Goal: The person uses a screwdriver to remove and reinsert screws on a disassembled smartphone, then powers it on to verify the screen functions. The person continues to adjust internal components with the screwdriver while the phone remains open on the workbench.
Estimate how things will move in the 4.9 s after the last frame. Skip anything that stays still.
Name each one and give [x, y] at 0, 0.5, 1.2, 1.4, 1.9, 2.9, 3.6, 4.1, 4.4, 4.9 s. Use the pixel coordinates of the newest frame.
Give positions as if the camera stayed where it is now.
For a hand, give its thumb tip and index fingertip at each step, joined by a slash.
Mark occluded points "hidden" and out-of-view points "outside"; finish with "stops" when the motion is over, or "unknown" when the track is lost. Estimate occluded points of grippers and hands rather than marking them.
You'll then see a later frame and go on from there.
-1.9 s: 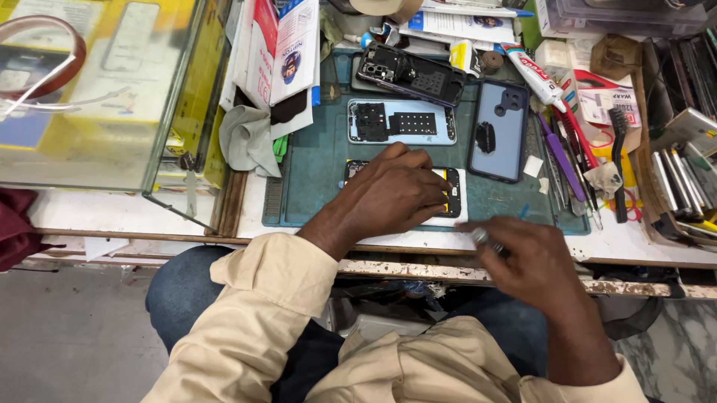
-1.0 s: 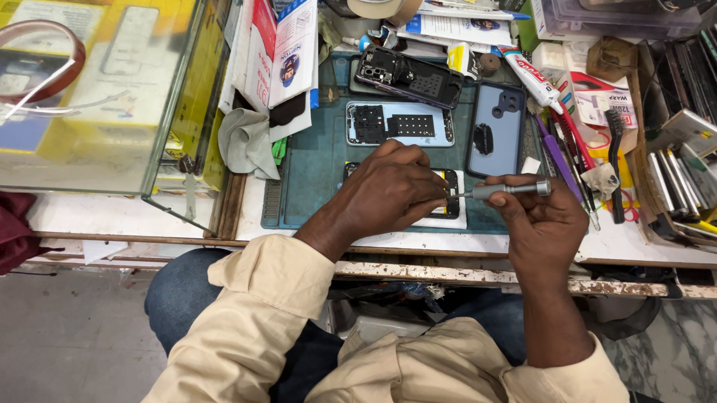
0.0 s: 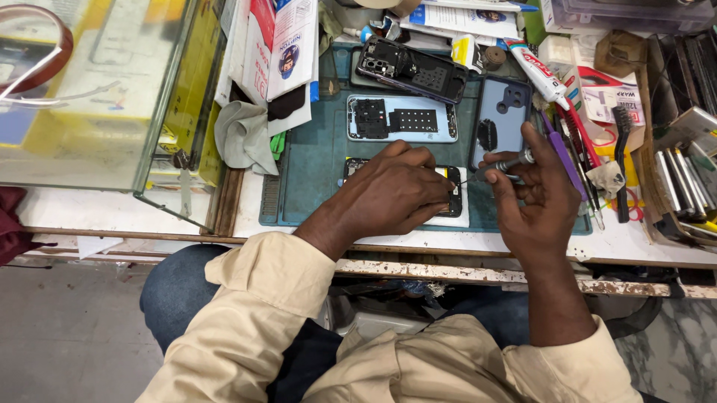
grey precision screwdriver: [500, 167] [490, 165] [494, 162] [492, 158] [529, 156] [518, 167] [507, 182] [508, 182] [511, 174] [501, 175]
left hand: [440, 216]/[442, 205] [442, 217]/[437, 208] [441, 218]/[440, 208] [440, 211]/[444, 207] [440, 209]/[450, 198] [442, 213]/[439, 206] [446, 204]/[448, 190] [446, 206]/[448, 184] [445, 225]/[449, 197] [445, 227]/[443, 204]
right hand: [496, 172]/[526, 124] [474, 170]/[500, 126] [480, 176]/[494, 124] [480, 166]/[500, 108] [518, 154]/[556, 119] [507, 166]/[542, 133] [496, 184]/[536, 156] [498, 184]/[537, 152] [497, 178]/[529, 136] [489, 178]/[515, 139]

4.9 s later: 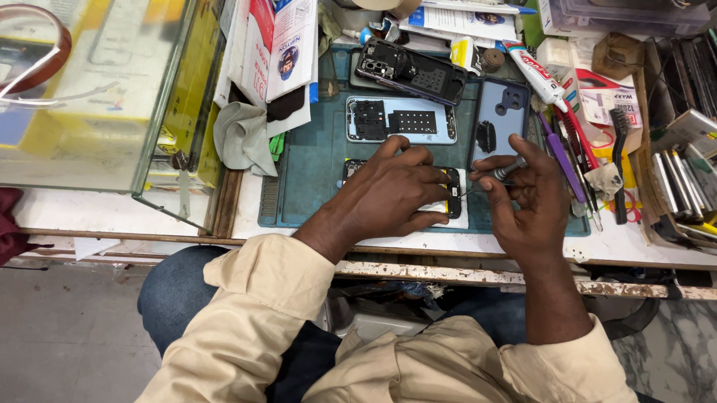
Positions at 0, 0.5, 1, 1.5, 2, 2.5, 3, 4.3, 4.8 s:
grey precision screwdriver: [500, 174] [489, 173] [485, 173] [490, 171] [492, 175] [492, 176] [513, 146] [483, 130] [479, 133]
left hand: [444, 226]/[442, 203] [441, 226]/[440, 201] [443, 225]/[444, 200] [447, 225]/[449, 200] [446, 229]/[453, 200] [445, 228]/[451, 198] [446, 226]/[452, 204] [434, 167]/[435, 147] [428, 164]/[425, 159]
right hand: [488, 177]/[514, 138] [472, 180]/[491, 131] [476, 189]/[488, 142] [481, 187]/[494, 134] [476, 186]/[495, 136] [473, 190]/[502, 144] [496, 152]/[543, 109] [473, 130]/[510, 92] [465, 138]/[501, 98]

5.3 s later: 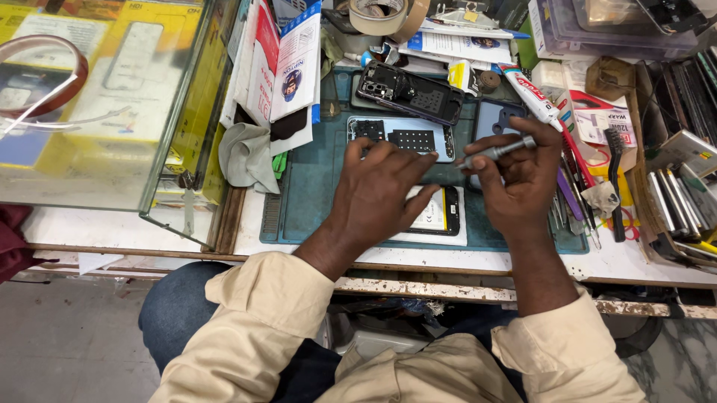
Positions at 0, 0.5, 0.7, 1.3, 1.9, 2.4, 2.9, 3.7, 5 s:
grey precision screwdriver: [494, 152] [484, 163] [480, 165] [474, 172] [472, 174] [470, 171] [470, 169] [517, 153] [406, 139]
black plastic motherboard cover: [370, 131] [370, 131] [370, 131] [370, 131] [370, 131] [370, 131] [370, 131] [370, 131] [361, 144]
left hand: [434, 190]/[432, 161] [452, 242]/[439, 224] [450, 243]/[443, 219] [448, 243]/[441, 219] [448, 242]/[441, 219] [449, 240]/[443, 219] [449, 241]/[442, 218] [449, 243]/[443, 216] [347, 166]/[334, 154]
right hand: [477, 154]/[513, 126] [463, 172]/[489, 131] [459, 175]/[482, 135] [451, 181]/[472, 141] [448, 182]/[471, 140] [458, 176]/[469, 137] [458, 179]/[470, 137] [502, 153]/[537, 121] [413, 153]/[402, 133]

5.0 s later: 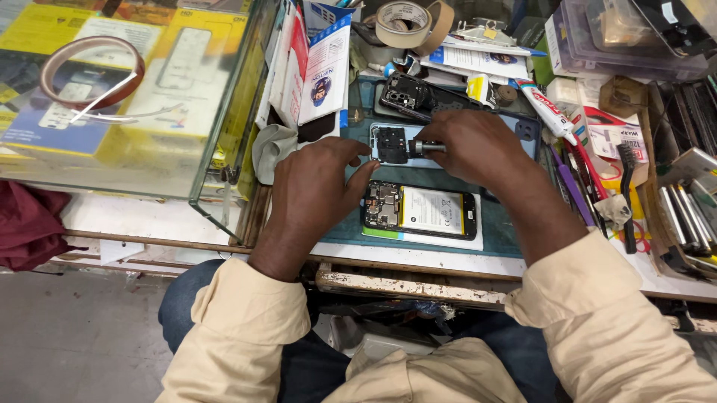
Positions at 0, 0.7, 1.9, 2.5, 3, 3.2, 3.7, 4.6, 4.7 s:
grey precision screwdriver: [426, 147] [425, 143] [436, 118] [453, 124] [461, 151] [454, 150] [423, 169] [405, 180] [405, 180]
black plastic motherboard cover: [391, 144] [393, 140] [411, 140] [409, 151] [403, 176] [403, 185] [380, 205] stops
left hand: [374, 166]/[362, 154] [371, 170]/[358, 158] [397, 179]/[376, 147] [401, 166]/[396, 161] [396, 171]/[395, 171] [398, 179]/[397, 173] [352, 205]/[349, 198] [361, 216]/[353, 210] [369, 222]/[352, 214]
right hand: [432, 159]/[422, 141] [425, 154]/[424, 139] [430, 126]/[433, 110] [436, 139]/[447, 128] [430, 174]/[427, 147] [423, 184]/[423, 156] [393, 200]/[392, 179] [384, 216]/[385, 178] [384, 214]/[386, 178]

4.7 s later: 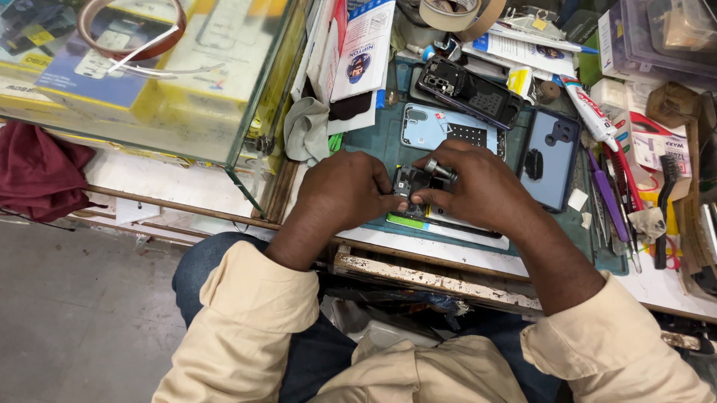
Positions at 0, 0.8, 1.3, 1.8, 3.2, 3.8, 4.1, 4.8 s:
grey precision screwdriver: [440, 171] [441, 162] [436, 166] [433, 171] [428, 183] [429, 184] [431, 185] [449, 179]
left hand: [398, 211]/[381, 200] [405, 213]/[381, 190] [403, 210]/[392, 170] [400, 211]/[395, 172] [391, 212]/[388, 184] [393, 199]/[391, 193] [389, 200]/[408, 162] [386, 205]/[376, 204]
right hand: [414, 204]/[419, 167] [417, 179]/[431, 174] [424, 185]/[433, 174] [421, 203]/[432, 182] [421, 217]/[426, 183] [423, 217]/[424, 184] [426, 219]/[425, 178] [427, 227]/[426, 177]

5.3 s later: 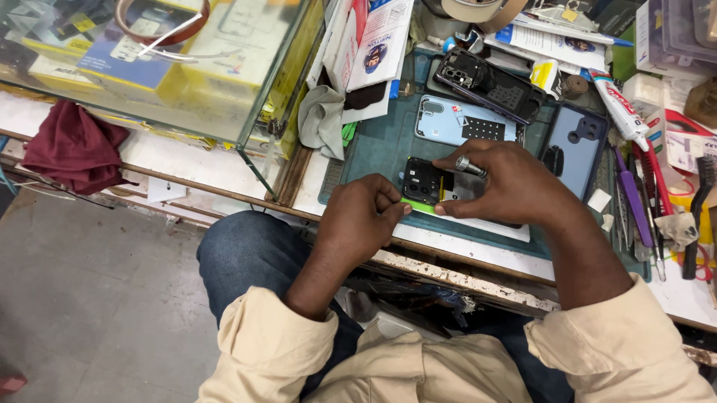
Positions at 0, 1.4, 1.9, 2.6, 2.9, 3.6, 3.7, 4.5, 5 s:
grey precision screwdriver: [470, 167] [463, 181] [463, 180] [473, 179] [468, 178] [476, 214] [475, 221] [513, 195] [489, 189]
black plastic motherboard cover: [422, 181] [422, 187] [424, 189] [427, 192] [425, 192] [437, 198] [436, 199] [446, 204] [440, 208]
opened smartphone with exposed battery and backing card: [460, 193] [460, 193] [460, 193] [460, 193] [460, 193] [471, 207] [474, 209] [482, 214] [474, 217]
left hand: [405, 210]/[394, 208] [411, 197]/[410, 206] [412, 199]/[409, 205] [399, 197]/[418, 207] [397, 198]/[415, 207] [436, 187]/[417, 179] [437, 184]/[420, 184] [440, 194]/[428, 197] [436, 201]/[427, 197]
right hand: [443, 217]/[442, 167] [443, 223]/[444, 179] [444, 225]/[444, 180] [447, 226]/[446, 180] [447, 226]/[445, 179] [450, 238]/[454, 179] [446, 239]/[452, 182] [478, 200]/[479, 169] [461, 198]/[464, 185]

